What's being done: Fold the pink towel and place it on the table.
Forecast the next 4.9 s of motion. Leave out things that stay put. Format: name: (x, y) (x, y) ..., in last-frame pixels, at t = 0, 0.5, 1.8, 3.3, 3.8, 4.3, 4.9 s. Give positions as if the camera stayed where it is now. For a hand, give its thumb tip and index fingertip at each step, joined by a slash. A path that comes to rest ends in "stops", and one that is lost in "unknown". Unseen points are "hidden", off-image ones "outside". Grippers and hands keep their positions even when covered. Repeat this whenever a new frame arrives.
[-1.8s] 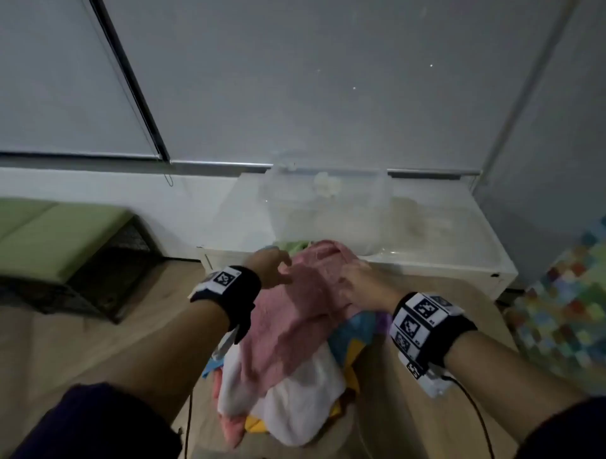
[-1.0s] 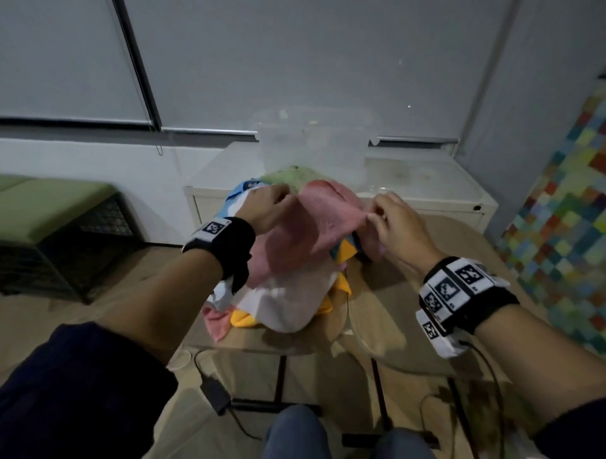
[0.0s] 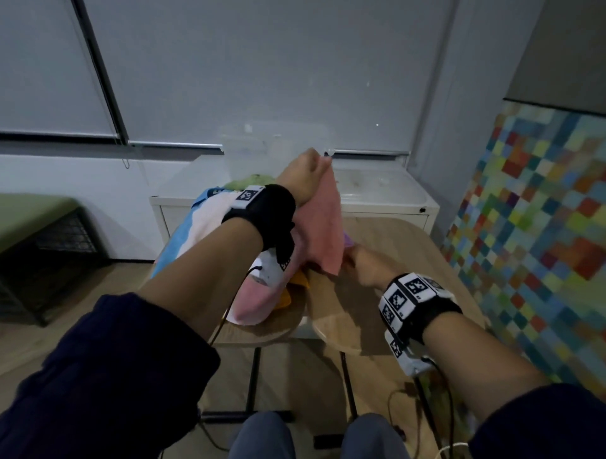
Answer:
pink towel: (317, 227) (353, 218) (373, 228) (378, 312) (375, 309) (367, 296) (372, 288)
left hand: (328, 157)/(321, 168) (353, 118)/(354, 127) (317, 161)/(316, 165) (334, 270)/(340, 274) (344, 278)/(332, 261) (332, 264)/(333, 262) (340, 253)/(333, 256)
right hand: (343, 266)/(339, 266) (380, 238)/(368, 253) (442, 186)/(445, 191) (427, 305)/(432, 311) (423, 285)/(417, 282) (413, 271)/(415, 269) (414, 273)/(411, 267)

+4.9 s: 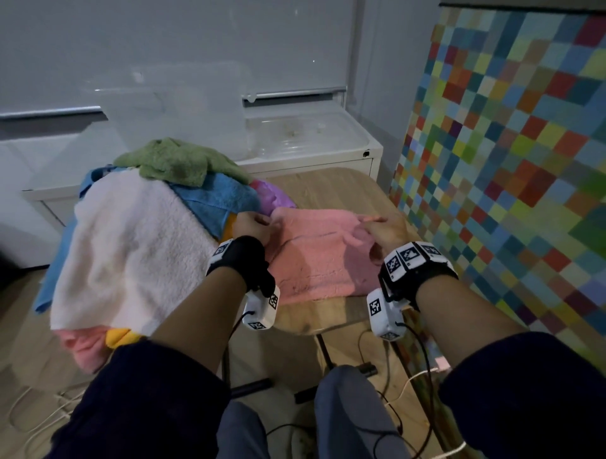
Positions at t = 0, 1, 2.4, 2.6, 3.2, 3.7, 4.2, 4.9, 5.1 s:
pink towel: (322, 256) (320, 260) (325, 265) (329, 269) (330, 279) (328, 273) (331, 271) (326, 253) (323, 252)
left hand: (282, 221)/(274, 226) (269, 232)/(274, 223) (270, 284)/(252, 282) (275, 284)/(256, 281) (281, 296)/(277, 289) (307, 337)/(314, 300) (286, 270)/(287, 266) (276, 233)/(277, 243) (274, 232)/(272, 238)
right hand: (364, 229)/(361, 224) (372, 224)/(363, 217) (380, 278)/(385, 283) (387, 274)/(387, 276) (388, 281)/(401, 279) (350, 314)/(340, 305) (380, 290)/(382, 289) (368, 232)/(378, 231) (371, 233)/(380, 226)

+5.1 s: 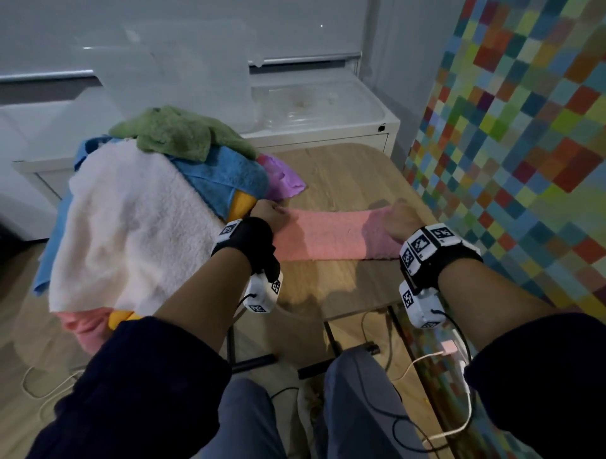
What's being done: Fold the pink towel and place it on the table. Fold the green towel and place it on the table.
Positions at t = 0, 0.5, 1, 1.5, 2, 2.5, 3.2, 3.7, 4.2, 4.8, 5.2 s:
pink towel: (333, 235) (340, 248) (341, 200) (349, 232) (328, 237) (310, 228) (320, 228) (338, 167) (329, 154) (345, 159) (345, 159)
green towel: (180, 133) (180, 133) (180, 133) (180, 133) (180, 133) (180, 133) (180, 133) (180, 133) (174, 124) (188, 67) (329, 195)
left hand: (282, 212)/(280, 218) (309, 229)/(299, 215) (299, 200)/(300, 189) (312, 234)/(309, 233) (289, 226)/(297, 222) (291, 225)/(297, 229) (295, 221)/(295, 219) (290, 191)/(288, 190) (228, 156)/(219, 138) (193, 9)/(186, 10) (305, 20)/(305, 24)
right hand: (386, 216)/(396, 208) (384, 225)/(385, 228) (404, 180)/(399, 177) (399, 225)/(413, 232) (373, 208)/(372, 206) (289, 255)/(294, 235) (305, 247)/(303, 237) (343, 179)/(337, 164) (326, 148)/(324, 148) (244, 123)/(245, 47) (313, 102)/(323, 92)

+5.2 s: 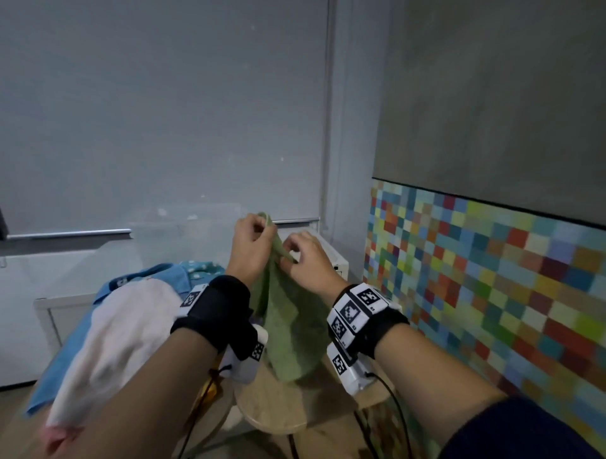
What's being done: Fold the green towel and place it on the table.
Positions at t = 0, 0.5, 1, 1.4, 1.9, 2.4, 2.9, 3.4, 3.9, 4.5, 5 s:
green towel: (289, 312) (314, 317) (277, 323) (281, 272) (312, 398) (304, 390) (301, 384) (314, 378) (313, 381) (309, 380) (305, 360)
left hand: (272, 225)/(272, 228) (284, 244)/(285, 238) (214, 273)/(209, 273) (228, 236)/(226, 239) (252, 384)/(243, 389) (251, 366)/(246, 373) (248, 358)/(240, 360) (298, 373)/(298, 357) (293, 384)/(284, 357) (284, 382)/(276, 359) (276, 365)/(268, 344)
right hand: (277, 259)/(281, 254) (307, 266)/(310, 262) (331, 283)/(330, 281) (359, 221)/(352, 223) (372, 354)/(368, 368) (361, 346)/(363, 344) (360, 341)/(360, 338) (313, 367)/(308, 356) (346, 367)/(348, 350) (333, 369)/(339, 350) (336, 346)/(342, 333)

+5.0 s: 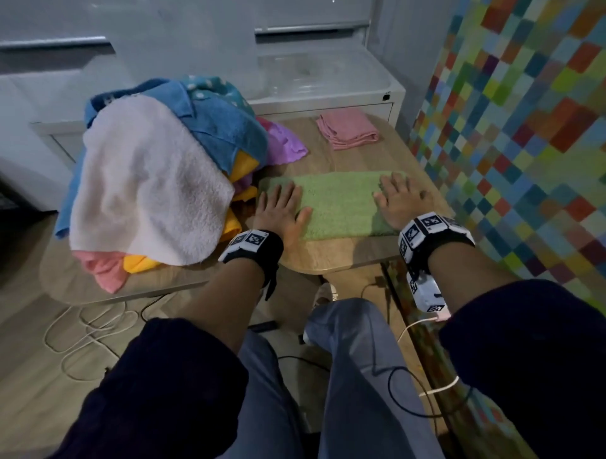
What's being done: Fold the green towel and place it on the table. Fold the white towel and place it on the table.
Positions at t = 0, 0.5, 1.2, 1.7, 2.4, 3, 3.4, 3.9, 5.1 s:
green towel: (339, 204) (341, 216) (322, 204) (314, 208) (330, 196) (281, 209) (284, 213) (288, 211) (361, 173)
left hand: (307, 208)/(298, 185) (307, 217)/(298, 193) (328, 198)/(320, 202) (321, 210)/(321, 199) (339, 218)/(329, 196) (291, 199)/(296, 189) (285, 196)/(280, 196) (294, 215)/(285, 207) (301, 205)/(294, 179)
right hand: (379, 192)/(387, 179) (398, 204)/(421, 198) (322, 216)/(325, 216) (330, 211)/(332, 189) (353, 203)/(366, 197) (294, 199)/(303, 202) (306, 214)/(302, 186) (301, 216)/(300, 189) (342, 140)/(342, 134)

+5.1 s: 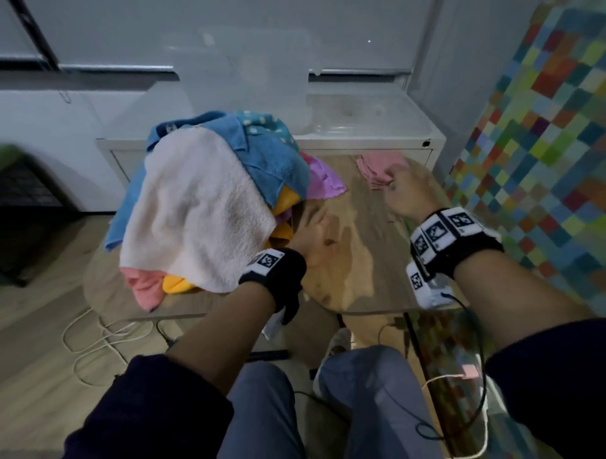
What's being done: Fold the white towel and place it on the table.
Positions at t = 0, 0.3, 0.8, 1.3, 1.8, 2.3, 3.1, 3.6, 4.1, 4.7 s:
green towel: (409, 225) (439, 232) stops
white towel: (194, 210) (191, 206) (180, 198) (333, 194) (363, 211) (382, 165) (350, 275) (345, 271) (349, 270) (357, 272)
left hand: (338, 243)/(333, 217) (272, 230)/(254, 209) (250, 205)/(249, 201) (308, 166)/(301, 158) (300, 136)/(295, 156) (302, 131)/(300, 158) (290, 253)/(292, 263) (289, 242)/(286, 253) (332, 256)/(333, 240) (319, 273)/(315, 246)
right hand: (386, 185)/(386, 179) (283, 227)/(274, 224) (265, 212)/(259, 178) (454, 130)/(445, 126) (465, 142)/(463, 156) (490, 136)/(497, 150) (416, 236)/(414, 245) (411, 246)/(415, 236) (362, 258)/(365, 246) (409, 265)/(419, 254)

